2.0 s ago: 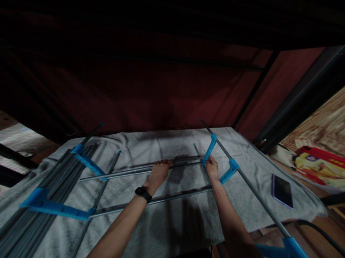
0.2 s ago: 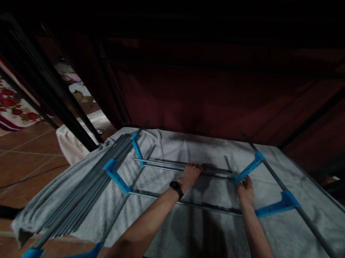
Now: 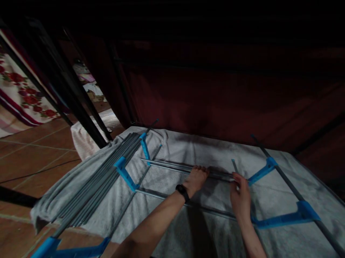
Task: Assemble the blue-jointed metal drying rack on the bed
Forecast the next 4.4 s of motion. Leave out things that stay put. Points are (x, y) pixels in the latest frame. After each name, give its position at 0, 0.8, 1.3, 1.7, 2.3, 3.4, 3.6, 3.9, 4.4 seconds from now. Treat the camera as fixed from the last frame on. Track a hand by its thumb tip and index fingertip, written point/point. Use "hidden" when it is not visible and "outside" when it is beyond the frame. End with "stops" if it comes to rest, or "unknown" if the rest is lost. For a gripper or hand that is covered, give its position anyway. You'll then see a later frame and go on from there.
metal rack frame with blue joints: (191, 205) (191, 205) (173, 201) stops
right hand: (233, 182)/(234, 174) (157, 164)/(151, 158) (154, 163)/(151, 162) (150, 162)/(148, 158) (148, 159)/(148, 158) (146, 159)/(147, 160) stops

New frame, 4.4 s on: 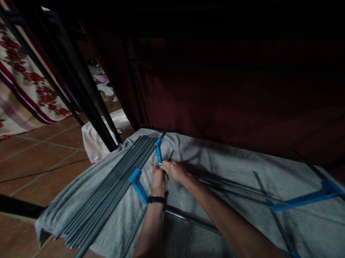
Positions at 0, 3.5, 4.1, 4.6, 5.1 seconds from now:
metal rack frame with blue joints: (194, 221) (224, 226) (210, 224) stops
left hand: (165, 166)/(162, 163) (175, 170)/(172, 168) (163, 164)/(166, 171) unknown
right hand: (161, 167)/(162, 167) (176, 175)/(171, 169) (287, 201)/(287, 200) (285, 201)/(285, 201) (281, 192)/(280, 201)

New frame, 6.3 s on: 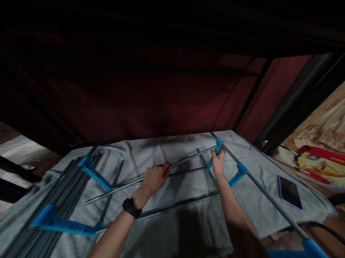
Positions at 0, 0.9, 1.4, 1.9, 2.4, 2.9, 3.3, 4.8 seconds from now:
metal rack frame with blue joints: (167, 209) (171, 207) (171, 208) (168, 210) (168, 218) (164, 219) (161, 219) hidden
gray metal rod: (161, 169) (157, 159) (157, 159) (158, 159) (162, 158) (166, 156) stops
left hand: (170, 168)/(169, 168) (168, 159)/(167, 157) (168, 158)/(168, 158) (170, 163)/(169, 161) (165, 161)/(169, 160) (92, 158)/(90, 155) (90, 166)/(89, 166) unknown
right hand: (212, 151)/(218, 143) (214, 149)/(216, 141) (214, 149)/(216, 141) (214, 152)/(216, 145) (178, 158)/(169, 151) (169, 161)/(164, 161) (165, 162)/(158, 158) (93, 173)/(87, 168)

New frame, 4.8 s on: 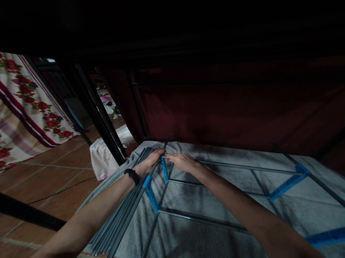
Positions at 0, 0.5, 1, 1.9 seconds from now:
metal rack frame with blue joints: hidden (209, 221) (210, 219) (220, 221)
gray metal rod: (224, 165) (224, 165) (225, 165) (216, 161)
right hand: (170, 160)/(165, 155) (169, 160)/(165, 155) (170, 160)/(166, 157) (296, 191)/(305, 183)

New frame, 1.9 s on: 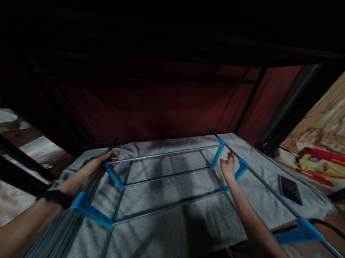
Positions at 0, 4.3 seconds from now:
right hand: (220, 159)/(224, 152) (195, 224)/(186, 213)

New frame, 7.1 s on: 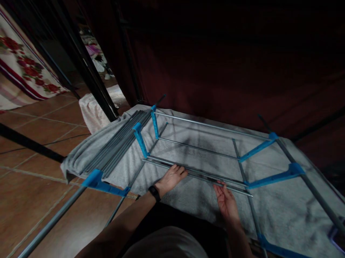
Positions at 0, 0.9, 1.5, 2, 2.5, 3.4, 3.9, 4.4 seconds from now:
right hand: (224, 187)/(223, 186) (224, 187)/(225, 186) (224, 187)/(225, 187) (226, 186)/(226, 187) (225, 186)/(226, 185) (231, 184)/(230, 183) (231, 185)/(230, 184) (231, 185)/(231, 186)

